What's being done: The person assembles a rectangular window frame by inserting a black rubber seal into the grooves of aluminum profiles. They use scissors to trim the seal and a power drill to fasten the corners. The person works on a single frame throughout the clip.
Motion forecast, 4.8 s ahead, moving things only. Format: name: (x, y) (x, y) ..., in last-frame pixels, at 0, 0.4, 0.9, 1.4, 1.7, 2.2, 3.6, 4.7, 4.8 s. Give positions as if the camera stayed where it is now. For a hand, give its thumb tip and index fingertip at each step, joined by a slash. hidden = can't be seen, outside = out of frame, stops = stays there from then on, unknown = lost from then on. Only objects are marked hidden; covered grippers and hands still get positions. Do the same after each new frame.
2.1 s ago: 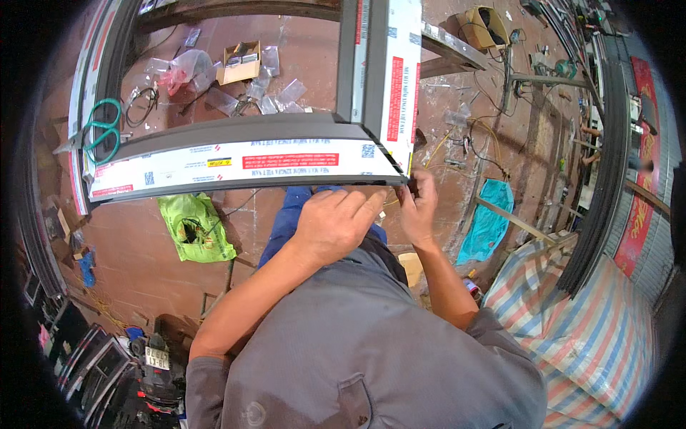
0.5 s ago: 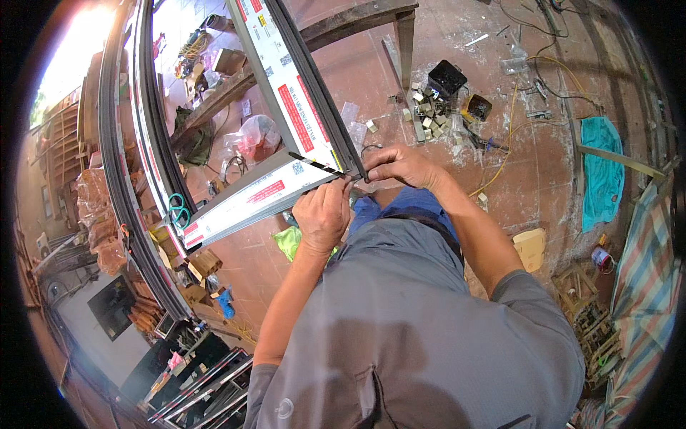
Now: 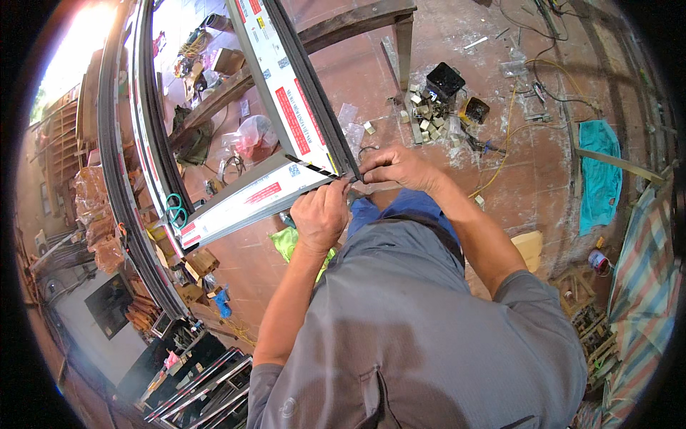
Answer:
black rubber seal strip: (358, 180) (356, 180) (359, 180) (352, 182) (348, 182) (348, 183) (339, 186) (350, 183) (351, 183)
left hand: (344, 186)/(342, 183) (343, 188)/(342, 181) (346, 189)/(350, 180) (341, 188)/(343, 186) (335, 192)/(335, 191) (330, 194)/(332, 192) (318, 202)/(316, 198) (336, 193)/(333, 190) (337, 191)/(333, 192)
right hand: (367, 180)/(358, 176) (362, 180)/(358, 178) (368, 178)/(363, 176) (356, 175)/(357, 180) (353, 175)/(361, 180) (355, 173)/(361, 180) (354, 171)/(356, 175) (370, 186)/(373, 187) (369, 184)/(372, 183)

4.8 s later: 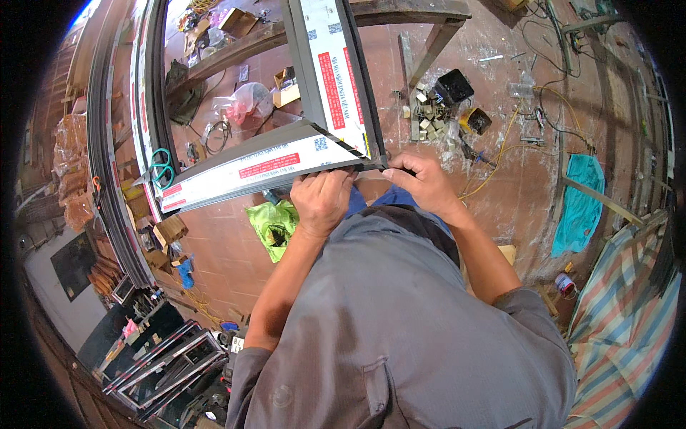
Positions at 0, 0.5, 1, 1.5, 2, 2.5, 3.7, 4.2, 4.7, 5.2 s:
black rubber seal strip: (368, 168) (364, 166) (357, 162) (349, 161) (296, 169) (281, 172) (296, 182) (322, 176) (316, 172) (313, 178)
left hand: (350, 175)/(348, 175) (349, 174)/(345, 175) (332, 178)/(330, 171) (327, 172)/(324, 167) (243, 185)/(256, 168) (249, 178)/(260, 168) (267, 180)/(272, 183) (265, 172)/(273, 168) (262, 174)/(267, 166) (247, 175)/(257, 170)
right hand: (387, 173)/(388, 172) (382, 179)/(393, 177) (395, 163)/(388, 151) (391, 161)/(390, 152) (385, 160)/(385, 155) (330, 174)/(326, 171) (318, 198)/(316, 182) (437, 171)/(446, 167) (443, 152)/(440, 141) (401, 147)/(397, 135)

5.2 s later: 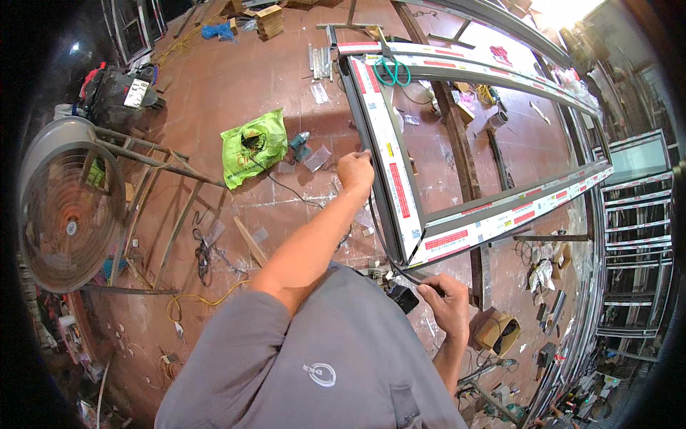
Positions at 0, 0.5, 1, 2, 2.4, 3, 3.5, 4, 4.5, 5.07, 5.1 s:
black rubber seal strip: (375, 218) (381, 211) (367, 206) (373, 186) (367, 177) (365, 191) (364, 177) (353, 149) (353, 126) (356, 145) (352, 143)
left hand: (367, 150)/(367, 157) (366, 140)/(363, 154) (368, 144)/(364, 155) (364, 134)/(360, 147) (363, 128)/(360, 140) (364, 139)/(360, 150) (362, 124)/(353, 131) (348, 90)/(345, 95) (345, 74)/(339, 79) (346, 100)/(344, 107) (344, 100)/(343, 107)
right hand: (419, 289)/(424, 285) (420, 305)/(419, 298) (413, 196)/(424, 180) (392, 194)/(421, 177) (391, 193)/(421, 176) (387, 194)/(419, 176) (385, 196)/(420, 177) (386, 201)/(421, 181) stops

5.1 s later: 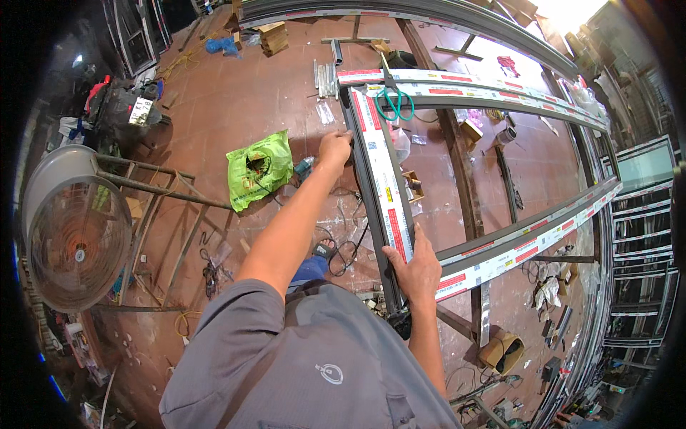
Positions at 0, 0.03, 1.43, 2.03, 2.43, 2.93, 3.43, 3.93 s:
black rubber seal strip: (357, 177) (353, 176) (345, 172) (338, 186) (352, 170) (344, 187) (359, 177) (358, 173)

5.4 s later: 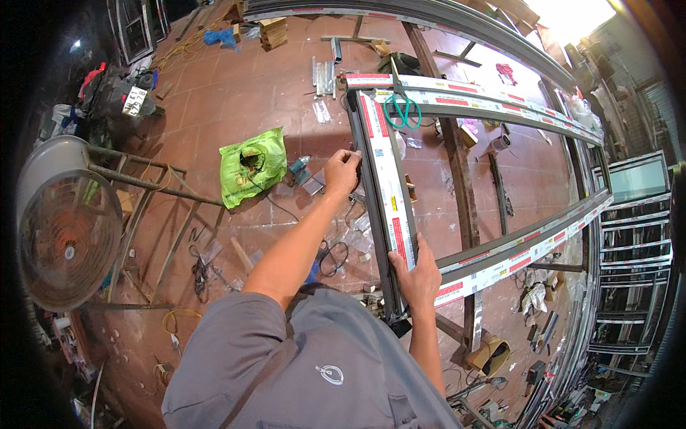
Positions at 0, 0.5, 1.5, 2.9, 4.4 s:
black rubber seal strip: (356, 191) (354, 212) (355, 191) (349, 182) (358, 175)
left hand: (356, 150)/(356, 159) (360, 149)/(362, 156) (350, 143)/(345, 147) (346, 105)/(340, 115) (356, 119)/(346, 125)

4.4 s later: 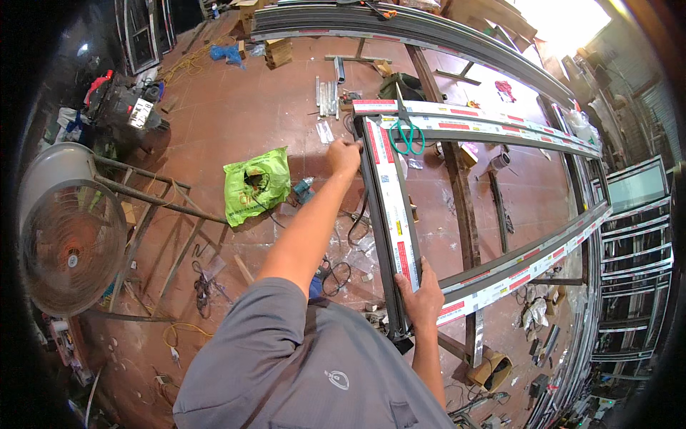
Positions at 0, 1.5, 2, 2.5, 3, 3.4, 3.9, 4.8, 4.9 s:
black rubber seal strip: (363, 198) (364, 230) (357, 226) (359, 222) (363, 222) (360, 222) (364, 212) (364, 199) (365, 199)
left hand: (361, 144)/(352, 149) (370, 195)/(369, 199) (363, 188)/(359, 192) (361, 178)/(359, 182) (362, 178)/(360, 181) (361, 176)/(357, 179) (361, 160)/(357, 163) (356, 138)/(351, 145) (360, 137)/(357, 143)

